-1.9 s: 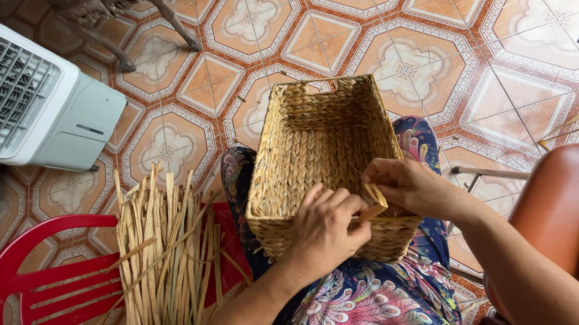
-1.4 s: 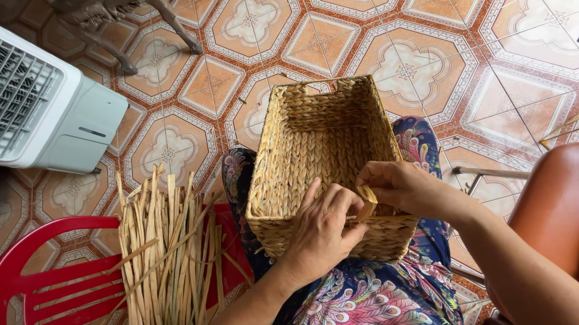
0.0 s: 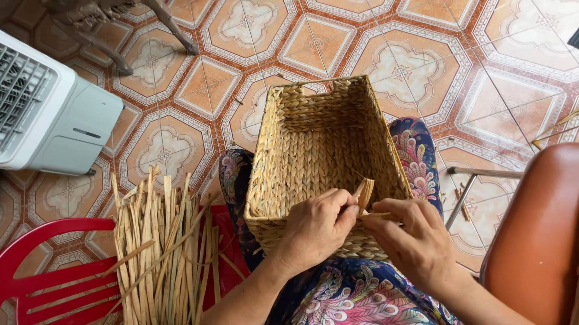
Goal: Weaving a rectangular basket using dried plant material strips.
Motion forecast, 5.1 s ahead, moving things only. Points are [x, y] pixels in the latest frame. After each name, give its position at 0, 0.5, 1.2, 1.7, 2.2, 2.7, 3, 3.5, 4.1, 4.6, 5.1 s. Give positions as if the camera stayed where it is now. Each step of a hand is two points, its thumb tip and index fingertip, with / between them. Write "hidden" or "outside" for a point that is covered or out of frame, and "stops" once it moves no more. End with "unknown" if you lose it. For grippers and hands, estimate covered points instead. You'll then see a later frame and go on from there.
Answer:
short dried plant strip: [365, 193] [368, 260] [365, 207] [381, 175] [383, 190] [381, 193] [381, 203] [376, 207] [376, 202] [375, 204] [390, 247]
left hand: [357, 208]/[349, 210] [359, 210]/[347, 214] [369, 223]/[364, 214] [369, 211]/[365, 205] [380, 223]/[367, 213] [380, 223]/[365, 204] [375, 224]/[363, 203] [374, 226]/[361, 203] [369, 217]/[363, 211] [370, 207]/[360, 209] [377, 212]/[373, 210]
right hand: [370, 231]/[367, 216] [405, 263]/[385, 253] [374, 215]/[367, 201] [393, 160]/[385, 147] [389, 181]/[384, 170] [386, 189]/[380, 177] [384, 200]/[376, 186] [382, 206]/[376, 192] [397, 208]/[386, 192] [397, 239]/[402, 231] [415, 292]/[419, 293]

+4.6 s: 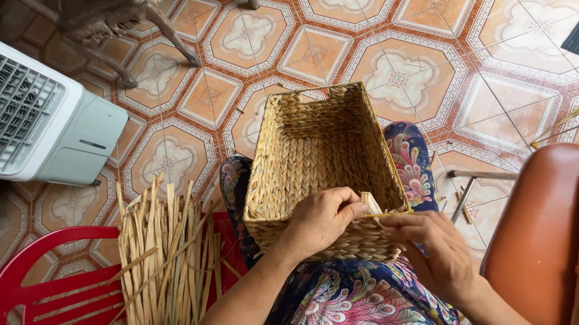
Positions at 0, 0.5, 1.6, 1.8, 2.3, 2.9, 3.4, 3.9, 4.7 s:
short dried plant strip: [370, 204] [385, 245] [381, 191] [378, 195] [374, 199] [375, 198] [374, 201] [404, 231] [384, 208]
left hand: [365, 207]/[356, 210] [372, 211]/[368, 210] [378, 222]/[363, 211] [377, 224]/[362, 211] [372, 224]/[361, 209] [375, 217]/[365, 211] [376, 211]/[365, 213] [373, 211]/[362, 207] [381, 220]/[376, 213]
right hand: [392, 237]/[396, 229] [410, 288]/[414, 288] [389, 180]/[380, 169] [382, 182]/[376, 172] [376, 195]/[369, 183] [382, 201]/[363, 179] [395, 220]/[393, 200] [443, 256]/[439, 251] [393, 205]/[389, 187]

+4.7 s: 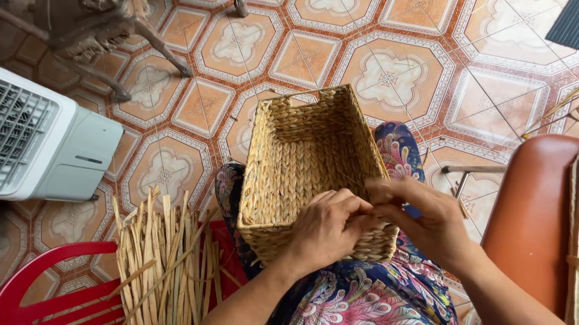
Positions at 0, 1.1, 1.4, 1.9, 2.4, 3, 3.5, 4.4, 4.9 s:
short dried plant strip: [375, 208] [376, 202] [376, 206] [376, 205] [378, 210] [376, 209] [380, 206] [396, 230] [379, 195]
left hand: [372, 220]/[367, 213] [383, 225]/[365, 207] [379, 227]/[362, 211] [384, 226]/[367, 216] [373, 225]/[363, 218] [371, 218]/[363, 218] [372, 209]/[365, 213] [387, 214]/[377, 217] [389, 220]/[379, 219]
right hand: [384, 205]/[378, 187] [388, 190]/[381, 184] [384, 199]/[377, 186] [386, 203]/[379, 187] [393, 208]/[381, 192] [393, 215]/[382, 200] [394, 231]/[389, 219] [408, 249]/[411, 246] [402, 184]/[388, 169]

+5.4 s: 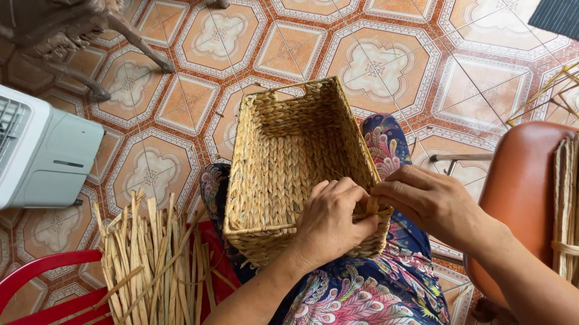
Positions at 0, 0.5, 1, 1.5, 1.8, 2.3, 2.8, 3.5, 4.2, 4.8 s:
rectangular woven basket: [300, 170] [300, 167] [302, 169] [299, 168] [306, 165] [305, 167] [295, 169] [289, 172] [286, 188] [299, 188]
short dried plant strip: [372, 202] [370, 205] [371, 209] [379, 208] [381, 214] [384, 202] [384, 196] [389, 209] [386, 210] [384, 212]
left hand: [379, 222]/[364, 208] [377, 226]/[353, 204] [375, 214]/[364, 209] [375, 207]/[363, 211] [376, 222]/[371, 207] [374, 221]/[373, 211] [381, 213]/[370, 214] [378, 218]/[369, 210] [379, 222]/[368, 218] [372, 225]/[364, 218]
right hand: [384, 204]/[374, 190] [376, 199]/[371, 190] [382, 208]/[379, 199] [388, 227]/[387, 215] [398, 226]/[403, 218] [394, 193]/[396, 188] [403, 203]/[399, 183] [403, 197]/[406, 195] [403, 193]/[400, 182] outside

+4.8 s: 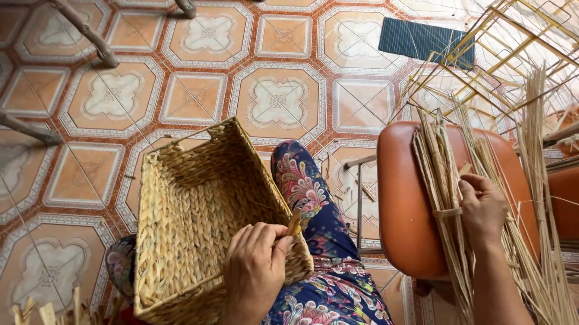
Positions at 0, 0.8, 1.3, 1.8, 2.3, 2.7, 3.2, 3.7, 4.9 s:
short dried plant strip: [294, 222] [299, 227] [304, 231] [304, 231] [304, 231] [304, 231] [304, 231] [304, 231] hidden
long dried plant strip: [465, 172] [439, 198] [424, 211] [409, 202] [371, 164] [255, 96] [339, 178] hidden [368, 208]
left hand: [289, 237]/[280, 233] [382, 228]/[377, 183] [386, 210]/[394, 185] [368, 187]/[365, 184] [287, 109]/[290, 116] [169, 169]/[177, 174] [219, 279]/[225, 269] [282, 242]/[281, 230] [295, 231]/[289, 233]
right hand: [460, 181]/[462, 176] [437, 198]/[439, 192] [427, 212]/[431, 208] [423, 216]/[429, 207] [428, 218]/[435, 205] [432, 203]/[438, 185] [397, 130]/[377, 133] [389, 187]/[380, 179] [319, 244]/[313, 226]

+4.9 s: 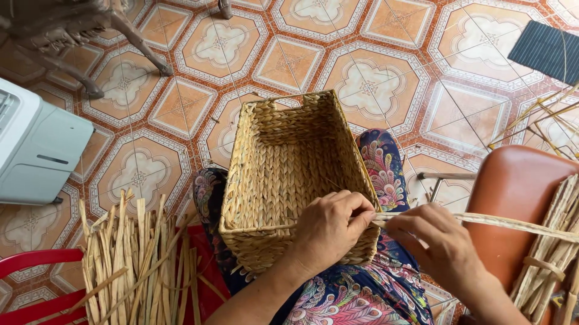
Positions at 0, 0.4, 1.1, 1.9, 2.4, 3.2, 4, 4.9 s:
rectangular woven basket: [297, 179] [290, 177] [301, 182] [301, 188] [307, 179] stops
short dried plant strip: hidden [378, 197] [386, 202] [397, 209] stops
long dried plant strip: [470, 218] [481, 224] [432, 190] [443, 82] [455, 115] [371, 154] [369, 161] [367, 162]
left hand: [375, 215]/[366, 214] [376, 213]/[365, 213] [387, 205]/[379, 207] [394, 214]/[382, 215] [381, 218]/[373, 215] [378, 215]/[368, 211] [369, 230]/[364, 211] [370, 232]/[365, 214]
right hand: [393, 236]/[394, 216] [391, 207]/[391, 194] unknown

